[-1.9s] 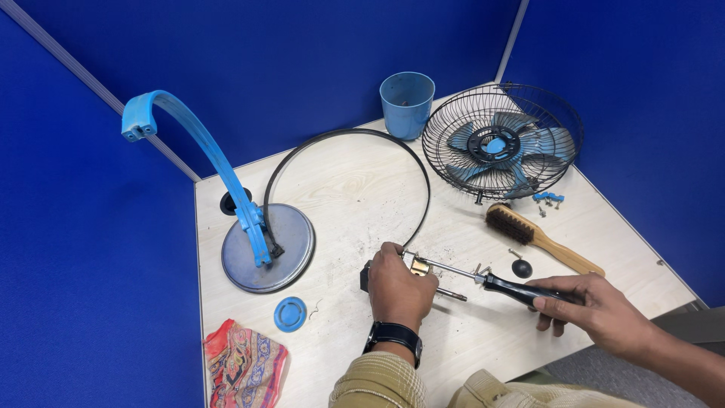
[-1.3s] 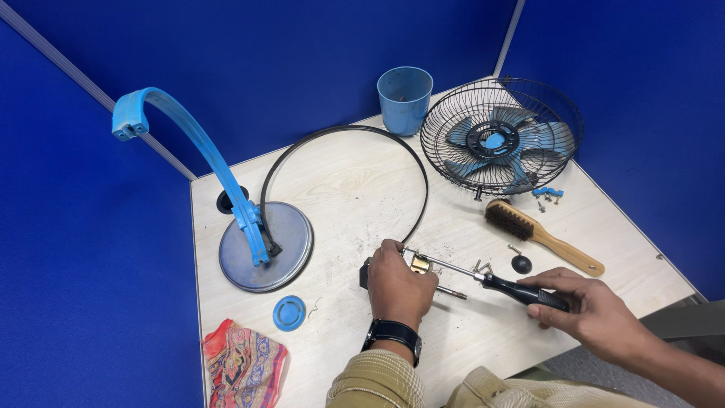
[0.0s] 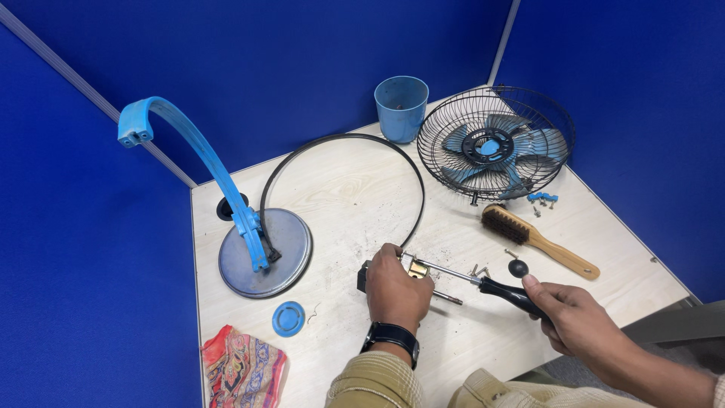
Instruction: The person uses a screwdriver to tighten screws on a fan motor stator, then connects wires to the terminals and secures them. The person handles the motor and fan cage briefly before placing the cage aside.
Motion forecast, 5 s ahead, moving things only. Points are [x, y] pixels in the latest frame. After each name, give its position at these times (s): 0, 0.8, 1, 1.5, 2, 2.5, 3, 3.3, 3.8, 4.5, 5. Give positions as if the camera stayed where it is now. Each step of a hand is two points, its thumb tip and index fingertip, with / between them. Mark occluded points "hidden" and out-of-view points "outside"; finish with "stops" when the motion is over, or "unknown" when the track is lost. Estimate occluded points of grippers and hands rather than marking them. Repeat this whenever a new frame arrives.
right hand: [528, 286]/[529, 309] [526, 283]/[527, 296] [524, 288]/[530, 301] [527, 286]/[531, 304] [527, 290]/[530, 285] [526, 284]/[526, 291] [530, 268]/[535, 303] [528, 270]/[527, 306] [522, 300]/[529, 285] [511, 309]/[519, 294] [519, 296]/[526, 298]

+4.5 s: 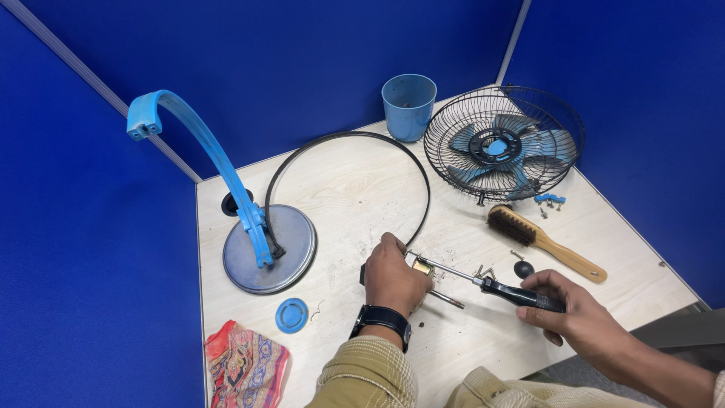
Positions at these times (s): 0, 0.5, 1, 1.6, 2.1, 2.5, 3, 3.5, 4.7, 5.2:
right hand: [515, 310]/[523, 295] [523, 297]/[530, 300] [520, 295]/[530, 324] [516, 288]/[528, 312] [516, 289]/[523, 298] [520, 280]/[532, 311] [507, 286]/[518, 290] [508, 282]/[525, 303] [493, 292]/[510, 297] [491, 295]/[513, 302]

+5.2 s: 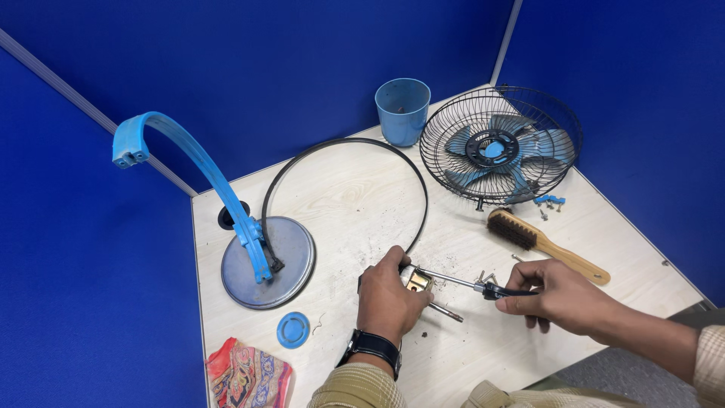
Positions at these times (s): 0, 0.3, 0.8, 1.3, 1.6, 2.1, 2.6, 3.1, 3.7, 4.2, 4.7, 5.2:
black-handled screwdriver: [494, 292] [488, 291] [480, 295] [480, 284] [485, 284] [492, 293] [522, 289] [513, 272] [489, 302] stops
brass-colored fan motor with shaft: [408, 288] [407, 287] [407, 286] [407, 285] [406, 284] [405, 286] [402, 286] [405, 289] [411, 274] [412, 297] [408, 302] [409, 305]
left hand: [432, 299]/[410, 267] [433, 300]/[411, 270] [435, 298]/[413, 271] [432, 299]/[410, 271] [429, 295]/[408, 265] [429, 299]/[407, 268] [425, 299]/[400, 261] [420, 306]/[398, 271] [427, 295]/[382, 243] [411, 316]/[388, 280] [435, 318]/[379, 280] [430, 319]/[396, 283]
right hand: [491, 304]/[514, 309] [490, 307]/[507, 308] [485, 308]/[510, 319] [483, 298]/[507, 323] [485, 293]/[507, 319] [488, 285]/[499, 315] [523, 302]/[531, 302] [513, 283]/[527, 264] [411, 298]/[427, 255] [421, 337]/[421, 263] [431, 330]/[424, 274] [498, 291]/[504, 279]

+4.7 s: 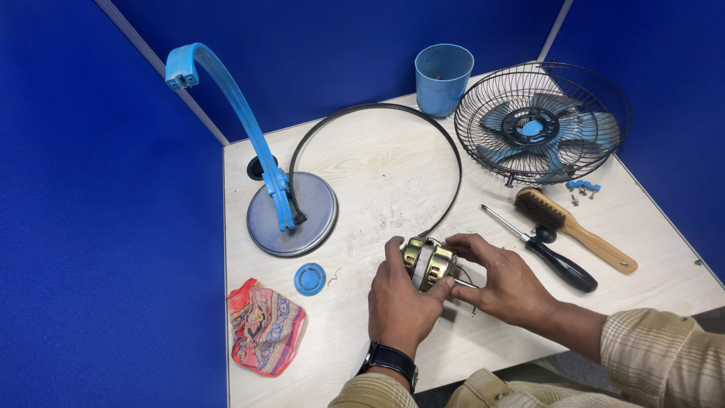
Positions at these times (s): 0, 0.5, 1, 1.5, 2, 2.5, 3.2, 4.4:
brass-colored fan motor with shaft: [427, 264] [428, 266] [431, 263] [432, 259] [431, 260] [431, 263] [355, 247] [417, 267]
left hand: [453, 281]/[401, 239] [448, 282]/[418, 245] [449, 280]/[420, 244] [435, 293]/[433, 238] [432, 286]/[431, 236] [441, 293]/[431, 238] [366, 266]/[331, 223] [433, 293]/[407, 247]
right hand: [447, 293]/[446, 239] [519, 267]/[526, 257] [517, 264]/[518, 251] [505, 267]/[507, 253] [511, 264]/[515, 258] [524, 269]/[520, 250] [498, 279]/[493, 272] [473, 250]/[467, 242]

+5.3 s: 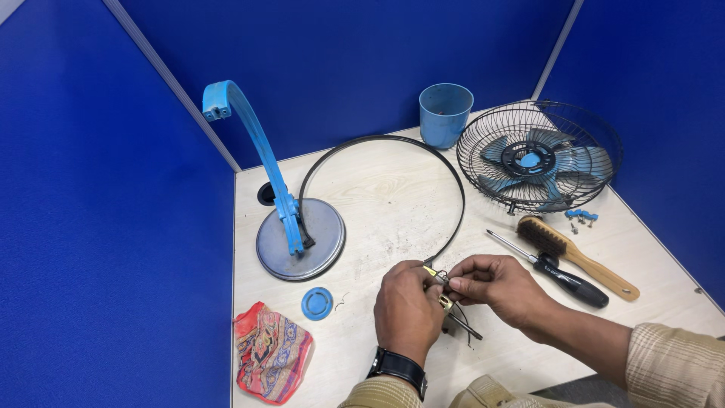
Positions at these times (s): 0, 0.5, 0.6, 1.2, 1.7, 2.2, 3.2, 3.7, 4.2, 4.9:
left hand: [437, 286]/[434, 285] [359, 265]/[341, 249] [404, 263]/[397, 255] [438, 273]/[439, 275] [447, 272]/[440, 259] [446, 269]/[442, 271] [447, 271]/[449, 251] [436, 269]/[437, 268] [437, 271]/[431, 277] [442, 271]/[439, 255]

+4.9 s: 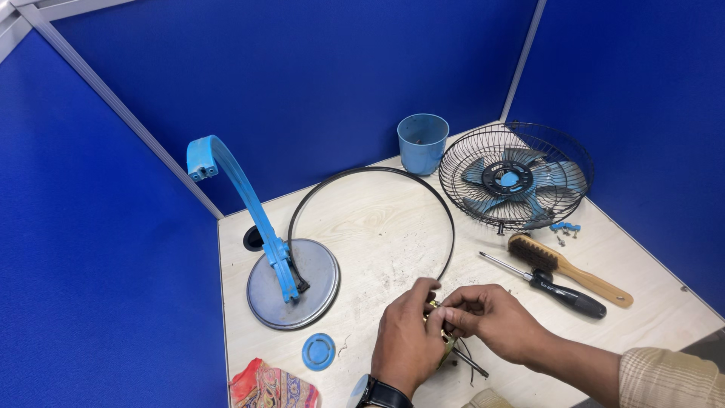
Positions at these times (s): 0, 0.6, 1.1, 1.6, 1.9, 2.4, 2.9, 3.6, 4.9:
left hand: [443, 305]/[438, 287] [442, 304]/[434, 307] [444, 293]/[434, 309] [440, 294]/[433, 308] [438, 304]/[434, 306] [432, 305]/[439, 285] [438, 295]/[431, 291] [434, 307]/[437, 296] [441, 309]/[429, 279]

